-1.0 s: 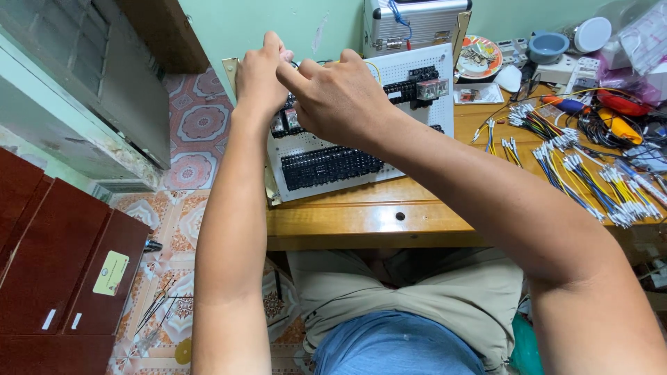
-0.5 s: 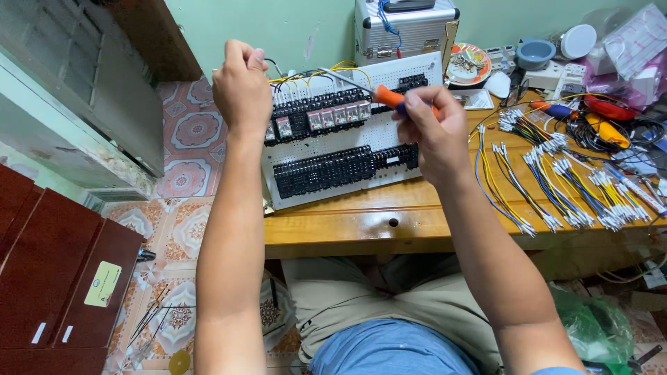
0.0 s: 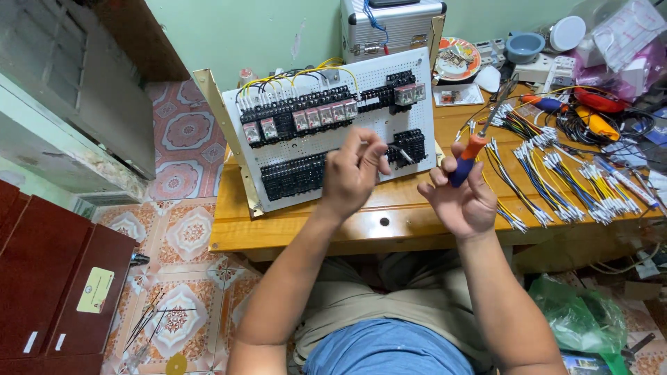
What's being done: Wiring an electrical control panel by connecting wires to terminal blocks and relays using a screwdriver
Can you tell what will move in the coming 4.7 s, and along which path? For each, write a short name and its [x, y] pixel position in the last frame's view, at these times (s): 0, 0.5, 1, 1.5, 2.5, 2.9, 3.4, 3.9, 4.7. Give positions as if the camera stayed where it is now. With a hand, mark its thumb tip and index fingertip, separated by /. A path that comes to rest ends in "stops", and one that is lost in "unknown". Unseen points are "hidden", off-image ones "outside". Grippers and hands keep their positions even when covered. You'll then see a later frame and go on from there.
screwdriver with orange and blue handle: [475, 144] [444, 180] [436, 193] [423, 201] [417, 204] [421, 200] [419, 207] stops
short black wire with white ends: [397, 150] [415, 188] [403, 200] [392, 205] stops
left hand: [383, 143]/[383, 150] [412, 184]/[404, 187] [395, 199]/[393, 199] [381, 203]/[382, 202] [379, 200]/[376, 197] [383, 204]/[380, 201] stops
right hand: [473, 165]/[454, 147] [426, 183]/[419, 191] [413, 199]/[413, 199] [403, 209]/[406, 209] [408, 205]/[411, 200] [411, 202]/[413, 197] [406, 207]/[410, 205] stops

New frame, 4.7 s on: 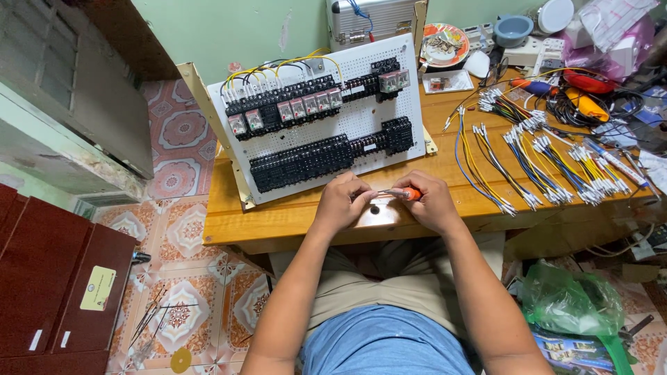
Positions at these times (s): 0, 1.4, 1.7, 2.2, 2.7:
screwdriver with orange and blue handle: [409, 194] [560, 185] [612, 152] [559, 103] [565, 103]
left hand: [374, 193]/[370, 193] [377, 189]/[365, 163] [382, 195]/[376, 174] [383, 196]/[380, 185] [383, 196]/[379, 187]
right hand: [397, 195]/[395, 190] [527, 185]/[533, 179] [588, 160]/[596, 152] [549, 115]/[550, 110] [548, 110]/[556, 109]

